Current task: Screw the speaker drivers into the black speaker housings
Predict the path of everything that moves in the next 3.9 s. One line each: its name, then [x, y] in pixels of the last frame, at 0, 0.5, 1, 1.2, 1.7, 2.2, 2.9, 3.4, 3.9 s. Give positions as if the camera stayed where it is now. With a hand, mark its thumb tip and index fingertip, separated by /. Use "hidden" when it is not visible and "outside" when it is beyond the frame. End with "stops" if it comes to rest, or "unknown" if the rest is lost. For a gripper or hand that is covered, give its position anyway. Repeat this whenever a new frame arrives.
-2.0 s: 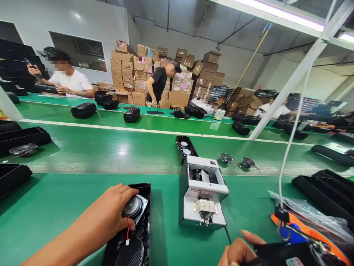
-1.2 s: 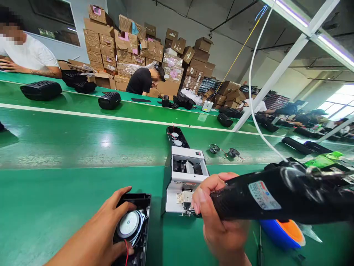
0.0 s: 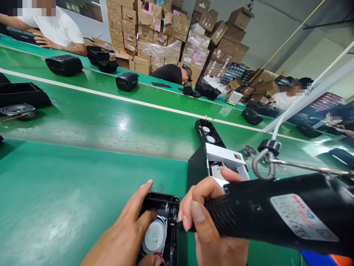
black electric screwdriver: [274, 212] [276, 212] [276, 217] [283, 246] [241, 210] hidden outside hidden hidden
black speaker housing: [157, 244] [157, 248] [158, 250] [158, 249] [157, 248] [155, 243] [156, 251] [155, 259] [155, 260]
left hand: [142, 249]/[156, 227] [142, 251]/[156, 230] [143, 250]/[158, 226] [143, 252]/[157, 230] [144, 244]/[157, 224] [147, 233]/[157, 216] [153, 226]/[164, 217] [158, 236]/[169, 229] [157, 237]/[169, 231]
right hand: [198, 195]/[223, 170] [190, 203]/[215, 175] [188, 205]/[211, 180] [195, 220]/[218, 201] [179, 209]/[201, 189] [323, 261]/[308, 256] [283, 237]/[312, 217] unknown

